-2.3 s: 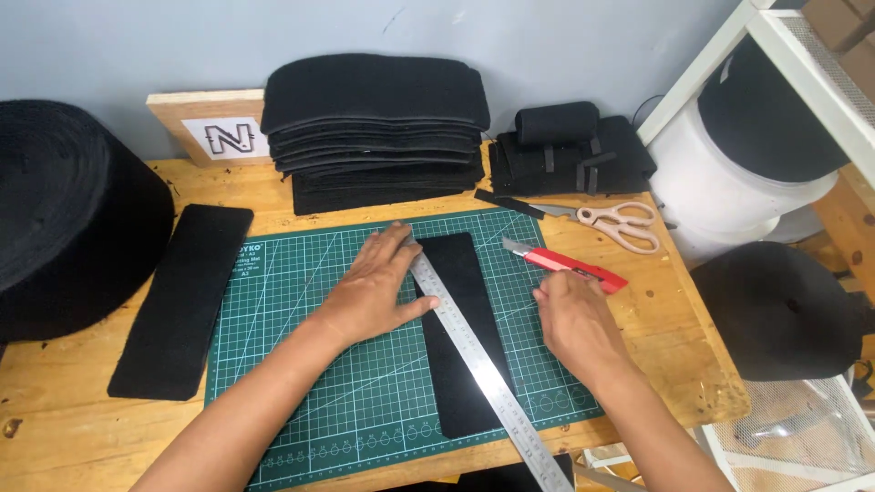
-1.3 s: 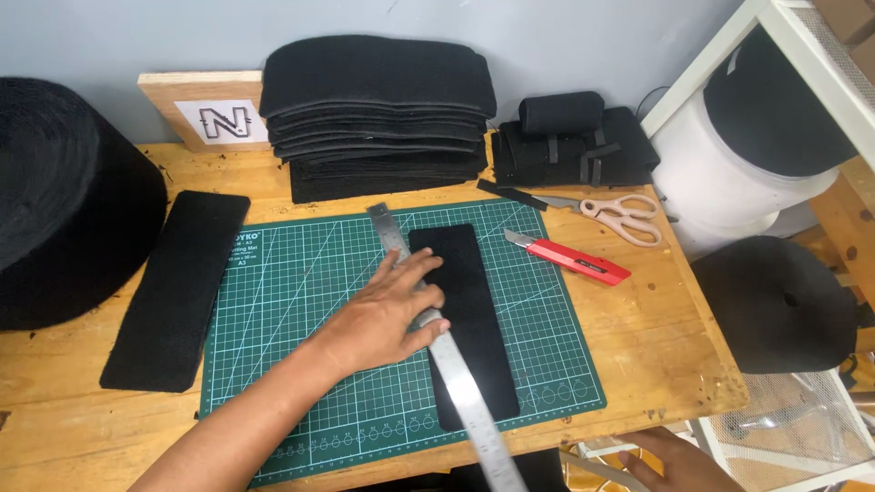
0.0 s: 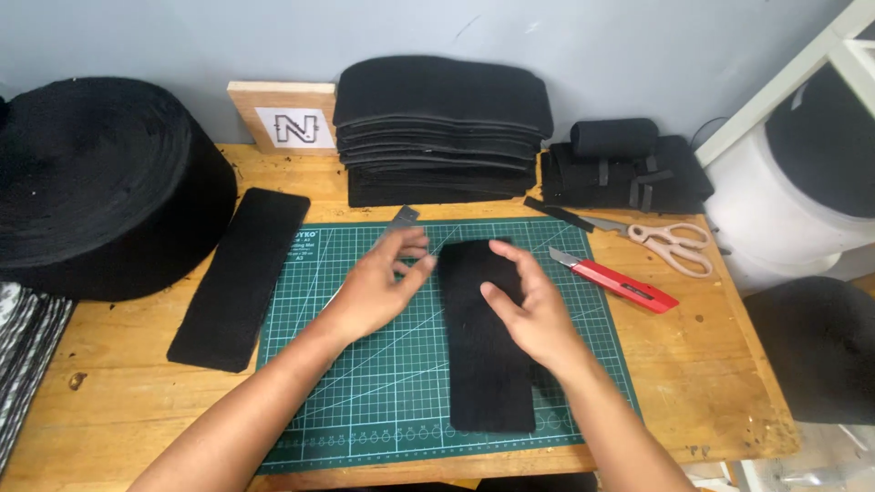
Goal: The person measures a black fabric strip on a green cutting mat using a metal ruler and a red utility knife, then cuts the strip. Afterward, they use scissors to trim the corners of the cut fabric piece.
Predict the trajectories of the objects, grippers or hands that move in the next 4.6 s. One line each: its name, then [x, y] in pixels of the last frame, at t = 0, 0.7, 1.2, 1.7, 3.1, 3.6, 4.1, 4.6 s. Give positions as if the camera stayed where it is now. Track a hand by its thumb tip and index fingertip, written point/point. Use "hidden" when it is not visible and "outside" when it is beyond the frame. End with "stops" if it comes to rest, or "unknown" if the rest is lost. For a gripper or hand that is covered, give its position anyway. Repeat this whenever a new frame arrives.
black fabric strip: [488, 336] [455, 361] [447, 378] [432, 384] [441, 425] [431, 418] [401, 383] [389, 373]
pink-handled scissors: [654, 239] [654, 239] [654, 239] [646, 235] [599, 441] [547, 404] [491, 327] [467, 313]
left hand: [428, 263]/[417, 232] [453, 277]/[451, 261] [460, 284]/[448, 282] [464, 288]/[469, 278] [522, 362]/[515, 354] [506, 347]/[501, 328] [453, 285]/[447, 268] [431, 275]/[423, 254]
right hand: [488, 290]/[501, 241] [479, 319]/[472, 328] [474, 328]/[491, 349] [646, 258]/[649, 242] outside/[578, 448] [549, 453]/[522, 399] [493, 365]/[467, 328] [471, 357]/[448, 314]

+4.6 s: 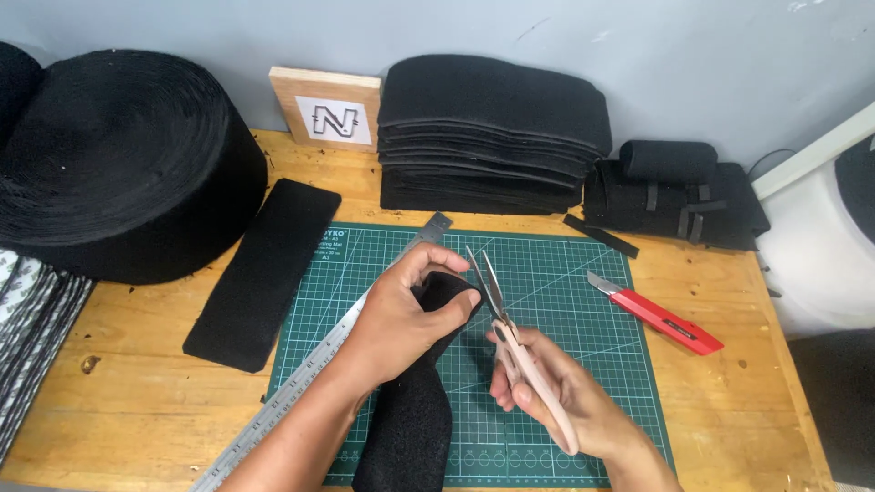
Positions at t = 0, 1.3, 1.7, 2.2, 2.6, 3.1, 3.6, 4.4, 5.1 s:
black fabric strip: [414, 390] [402, 395] [400, 396] stops

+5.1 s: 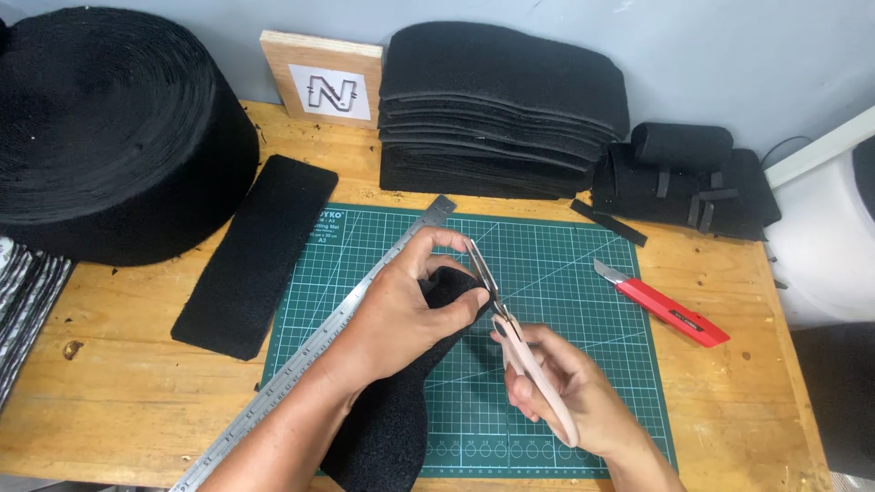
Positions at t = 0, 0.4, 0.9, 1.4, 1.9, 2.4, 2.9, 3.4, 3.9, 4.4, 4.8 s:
black fabric strip: [396, 390] [395, 392] [398, 392] [425, 384] [435, 401] [454, 305] [428, 331] [425, 333] [425, 334] [429, 341] [423, 345]
pink-handled scissors: [514, 339] [515, 344] [522, 335] [559, 330] [571, 272] [613, 252] [586, 290] [583, 318] [574, 320] [589, 336] [574, 319]
left hand: [480, 298]/[471, 255] [484, 302]/[474, 255] [486, 301]/[475, 256] [491, 290]/[485, 272] [504, 324]/[498, 280] [560, 397]/[555, 397] [494, 367]/[522, 351] [514, 358]/[512, 354] [505, 364]/[512, 364] [514, 360]/[509, 335] [510, 366]/[511, 358]
right hand: [511, 385]/[492, 342] [523, 392]/[486, 339] [527, 378]/[495, 341] [597, 368]/[516, 330] [524, 322]/[536, 270] [551, 285]/[576, 246] [526, 339]/[546, 290] [527, 359]/[552, 305] [527, 368]/[541, 313] [532, 367]/[554, 320] [521, 357]/[547, 307]

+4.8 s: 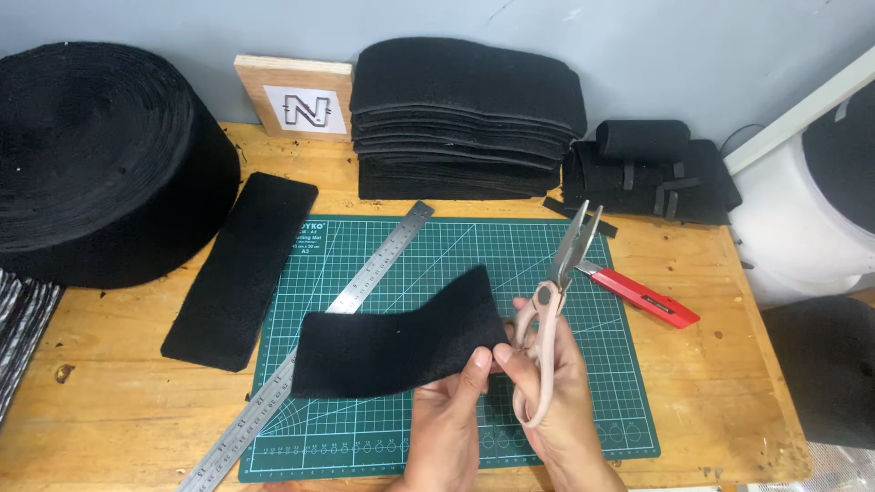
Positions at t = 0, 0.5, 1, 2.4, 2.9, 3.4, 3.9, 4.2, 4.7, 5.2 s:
black fabric strip: [405, 344] [445, 343] [425, 399] [401, 390] [398, 390] [398, 388] [397, 382] [404, 377] [421, 371] [419, 372]
pink-handled scissors: [547, 309] [537, 324] [540, 312] [492, 358] [488, 357] [488, 355] [499, 346] [508, 346] [490, 338] [478, 334]
left hand: [487, 357]/[487, 350] [485, 367]/[442, 268] [484, 332]/[473, 337] [473, 318]/[461, 349] [468, 320]/[460, 342] [466, 316]/[458, 341] [466, 309]/[460, 337] [464, 303]/[470, 324] [459, 295]/[453, 310] [457, 297]/[458, 309]
right hand: [499, 349]/[522, 300] [500, 371]/[519, 311] [503, 359]/[517, 310] [491, 408]/[458, 353] [481, 404]/[459, 354] [475, 398]/[458, 351] [494, 389]/[473, 346] [509, 391]/[481, 332] [481, 387]/[467, 336] [467, 386]/[457, 341]

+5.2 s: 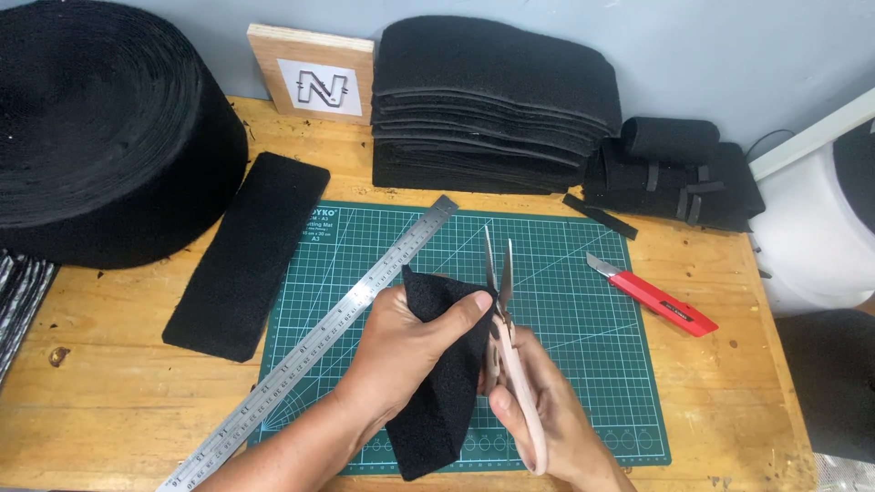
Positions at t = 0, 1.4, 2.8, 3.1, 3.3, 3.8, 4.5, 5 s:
black fabric strip: [443, 376] [444, 375] [452, 374] [454, 376] [466, 365] [466, 366] [465, 367] [439, 386]
pink-handled scissors: [506, 339] [501, 335] [565, 277] [566, 253] [608, 249] [616, 248] [591, 249] [558, 269]
left hand: [485, 299]/[486, 312] [482, 294]/[480, 313] [489, 293]/[483, 301] [499, 302]/[488, 289] [481, 289]/[476, 286] [475, 278]/[473, 275] [475, 280]/[485, 271] [478, 298]/[485, 288]
right hand: [495, 395]/[480, 344] [487, 384]/[485, 342] [515, 323]/[538, 269] [515, 299]/[537, 250] [544, 291]/[573, 241] [551, 280]/[580, 238] [537, 283]/[566, 247] [519, 318]/[536, 268]

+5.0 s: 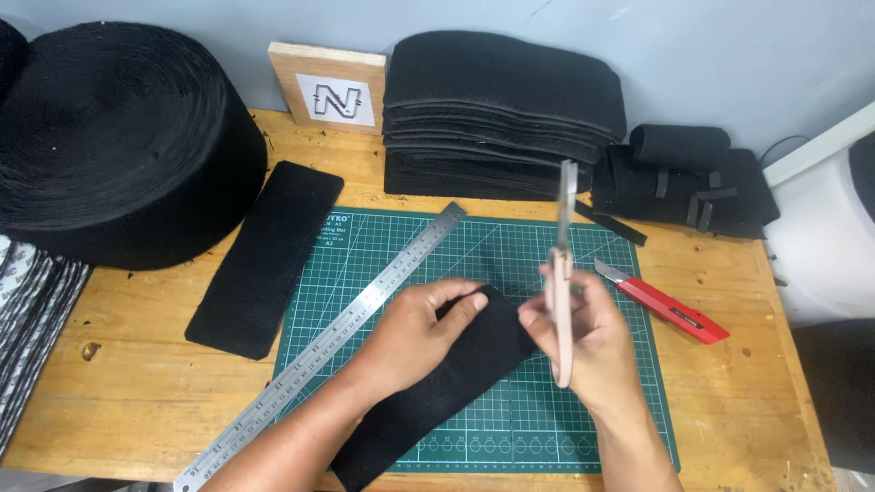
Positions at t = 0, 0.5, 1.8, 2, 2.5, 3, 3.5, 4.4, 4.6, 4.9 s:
black fabric strip: [444, 387] [426, 404] [438, 409] stops
pink-handled scissors: [562, 273] [540, 308] [527, 364] [525, 363] [524, 361] [522, 358] [524, 357] [533, 369] stops
left hand: [483, 301]/[490, 291] [491, 310]/[498, 309] [499, 325]/[497, 339] [500, 325]/[497, 339] [497, 324]/[497, 337] [497, 322]/[495, 335] [497, 321]/[497, 334] [504, 332]/[503, 340] stops
right hand: [524, 321]/[541, 273] [509, 355]/[522, 303] [517, 417]/[508, 366] [517, 416]/[507, 368] [514, 410]/[503, 365] [513, 407]/[502, 359] [508, 405]/[505, 358] [530, 427]/[514, 367] [529, 424]/[512, 366] [522, 418]/[514, 364]

